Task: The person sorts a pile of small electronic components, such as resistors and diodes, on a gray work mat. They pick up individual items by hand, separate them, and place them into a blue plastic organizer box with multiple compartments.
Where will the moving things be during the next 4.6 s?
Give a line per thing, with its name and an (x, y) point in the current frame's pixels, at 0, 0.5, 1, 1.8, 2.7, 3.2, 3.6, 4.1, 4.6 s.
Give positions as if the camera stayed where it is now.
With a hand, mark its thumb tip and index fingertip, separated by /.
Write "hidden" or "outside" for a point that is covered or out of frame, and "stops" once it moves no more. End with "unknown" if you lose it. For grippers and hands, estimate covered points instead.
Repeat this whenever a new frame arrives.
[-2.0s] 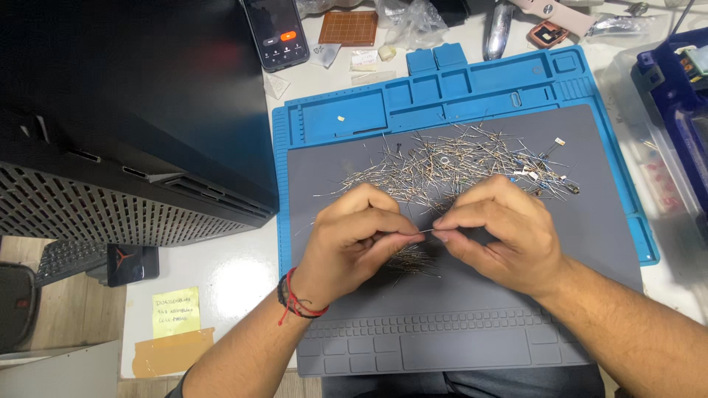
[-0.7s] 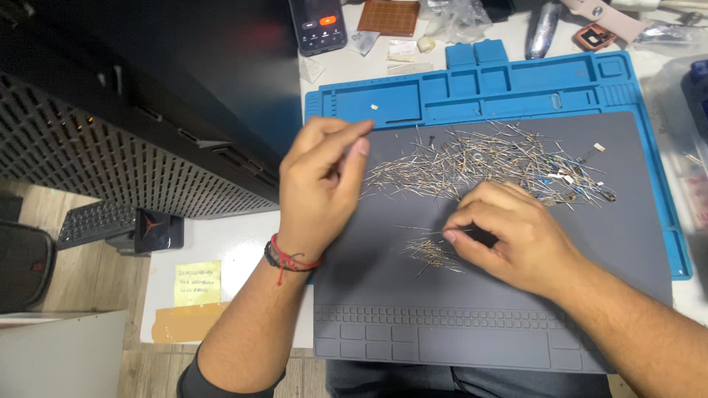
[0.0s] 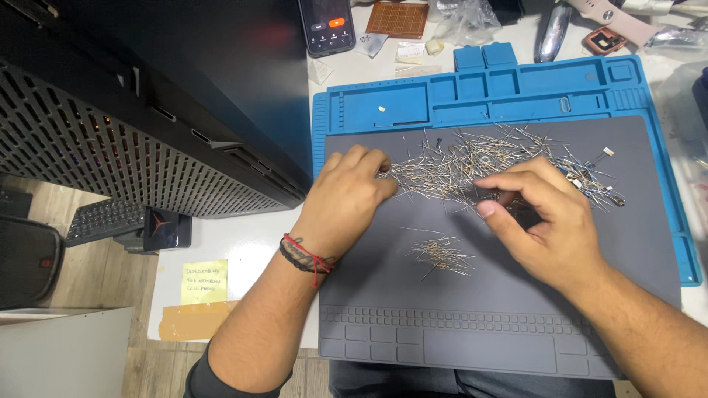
small diode with thin wire leads: hidden hidden (402, 169) (459, 215) (465, 215) (463, 215) (463, 219) (459, 219) (465, 223)
left hand: (379, 188)/(380, 198) (400, 188)/(398, 192) (398, 170)/(397, 172) (450, 217)/(453, 192) (452, 216)/(460, 215) (447, 213)/(455, 212) (449, 214)/(454, 217) (448, 214)/(453, 216) (454, 220)/(460, 219)
right hand: (483, 203)/(480, 185) (485, 197)/(481, 183) (477, 204)/(472, 184) (461, 218)/(459, 209) (471, 213)/(470, 210) (471, 218)/(476, 210) (472, 220)/(472, 216) stops

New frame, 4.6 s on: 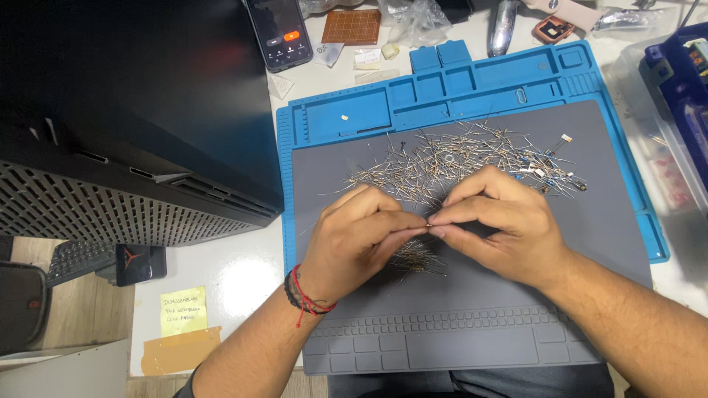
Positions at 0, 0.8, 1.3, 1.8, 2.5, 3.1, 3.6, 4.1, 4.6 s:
left hand: (417, 226)/(421, 224) (372, 192)/(382, 193) (369, 199)/(365, 193) (373, 208)/(364, 203) (415, 216)/(414, 213) (421, 224)/(419, 220) (424, 222)/(422, 221) (421, 223)/(426, 223) (424, 229)/(424, 228)
right hand: (435, 224)/(436, 221) (433, 217)/(433, 211) (436, 205)/(433, 195) (456, 183)/(451, 176) (429, 213)/(425, 208) (433, 222)/(430, 213) (433, 216)/(436, 211) (435, 213)/(436, 217) (434, 219)/(439, 218)

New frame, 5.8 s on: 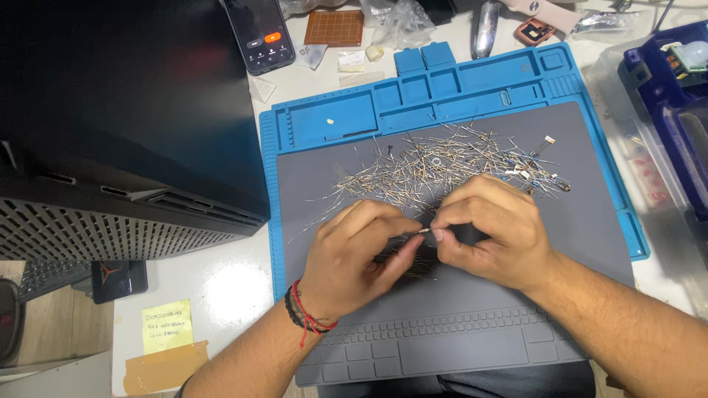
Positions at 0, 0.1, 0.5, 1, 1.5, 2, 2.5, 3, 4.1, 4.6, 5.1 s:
small beige resistor with wire leads: (425, 230) (424, 231) (419, 228) (413, 243) (411, 244) (442, 205) hidden hidden hidden hidden hidden
small wire-leaded component: hidden hidden hidden hidden hidden hidden hidden hidden hidden (412, 240) (420, 226)
left hand: (417, 238)/(418, 230) (415, 236)/(418, 233) (409, 233)/(410, 232) (409, 239)/(404, 245) (406, 242)/(401, 247) (384, 223)/(398, 222) (378, 215)/(386, 211) (378, 217)/(388, 217) (325, 183)/(323, 141) (354, 211)/(352, 195) (376, 242)/(375, 242)
right hand: (426, 224)/(432, 228) (426, 224)/(430, 227) (425, 224)/(427, 225) (417, 237)/(419, 239) (414, 238)/(418, 241) (449, 202)/(453, 205) outside outside (460, 164)/(457, 138) (413, 241)/(415, 232) (436, 219)/(441, 215)

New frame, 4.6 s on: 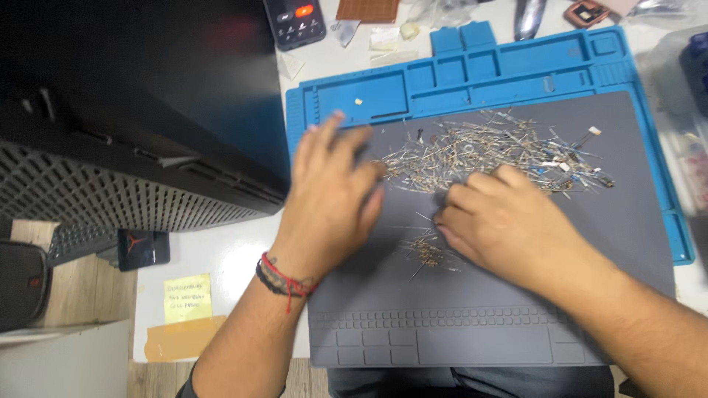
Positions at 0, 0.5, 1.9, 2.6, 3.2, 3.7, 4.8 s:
small wire-leaded component: (437, 226) (448, 211) hidden hidden hidden hidden hidden
left hand: (380, 191)/(379, 174) (401, 225)/(399, 225) (421, 206)/(428, 189) (432, 219)/(445, 194) (443, 220)/(444, 215) (439, 220)/(436, 218) (439, 218)/(438, 219)
right hand: (438, 226)/(441, 217) (465, 205)/(471, 201) outside (449, 216)/(452, 214) (456, 216)/(455, 215) (465, 213)/(463, 209) (464, 219)/(461, 208)

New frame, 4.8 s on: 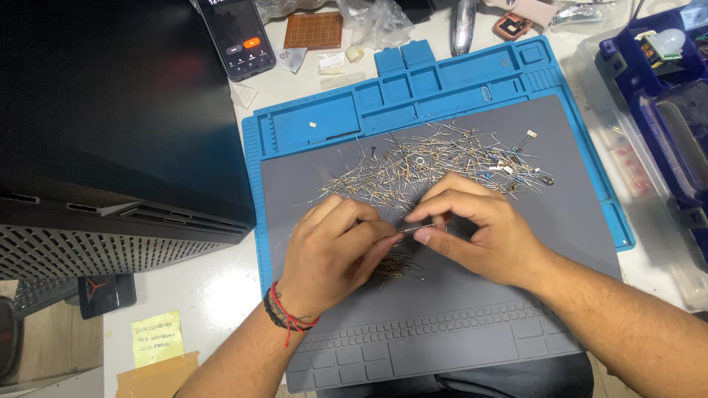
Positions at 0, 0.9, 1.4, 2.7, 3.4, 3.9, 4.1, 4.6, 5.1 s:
small resistor with wire leads: (404, 231) (401, 233) (415, 214) hidden hidden hidden hidden hidden hidden
left hand: (393, 232)/(391, 233) (395, 234)/(391, 235) (412, 256)/(400, 230) (403, 238)/(397, 232) (347, 240)/(358, 232) (368, 253)/(364, 242) (381, 260)/(370, 240) (380, 258)/(371, 240) (393, 243)/(395, 233)
right hand: (416, 231)/(413, 221) (415, 233)/(406, 218) (424, 215)/(420, 211) outside (399, 242)/(380, 236) (389, 241)/(401, 237) (395, 238)/(407, 235) (413, 234)/(418, 232) (417, 232)/(416, 229)

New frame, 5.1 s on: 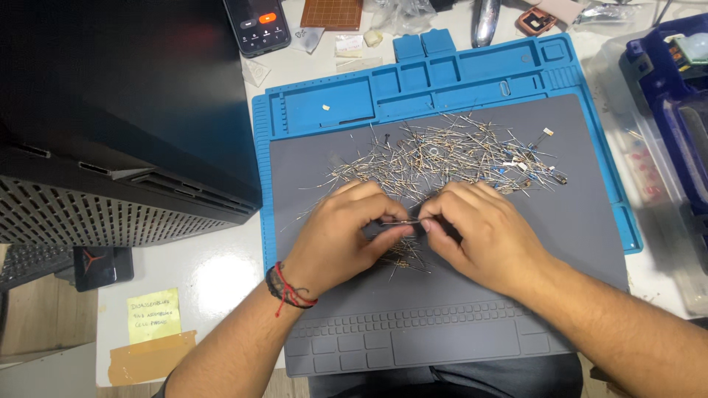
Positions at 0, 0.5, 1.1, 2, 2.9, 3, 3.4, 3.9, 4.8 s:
small orange diode with wire leads: (403, 222) (416, 211) (411, 201) (424, 217) (428, 226) stops
left hand: (405, 232)/(408, 221) (414, 223)/(416, 207) (409, 210)/(409, 198) (420, 221)/(425, 219) (421, 233)/(426, 229) stops
right hand: (428, 223)/(428, 220) (433, 215)/(430, 215) (435, 214)/(422, 206) (449, 204)/(450, 193) (448, 213)/(453, 219) (448, 212)/(453, 218) (445, 212)/(452, 217) (446, 215)/(456, 220) (441, 221)/(435, 218)

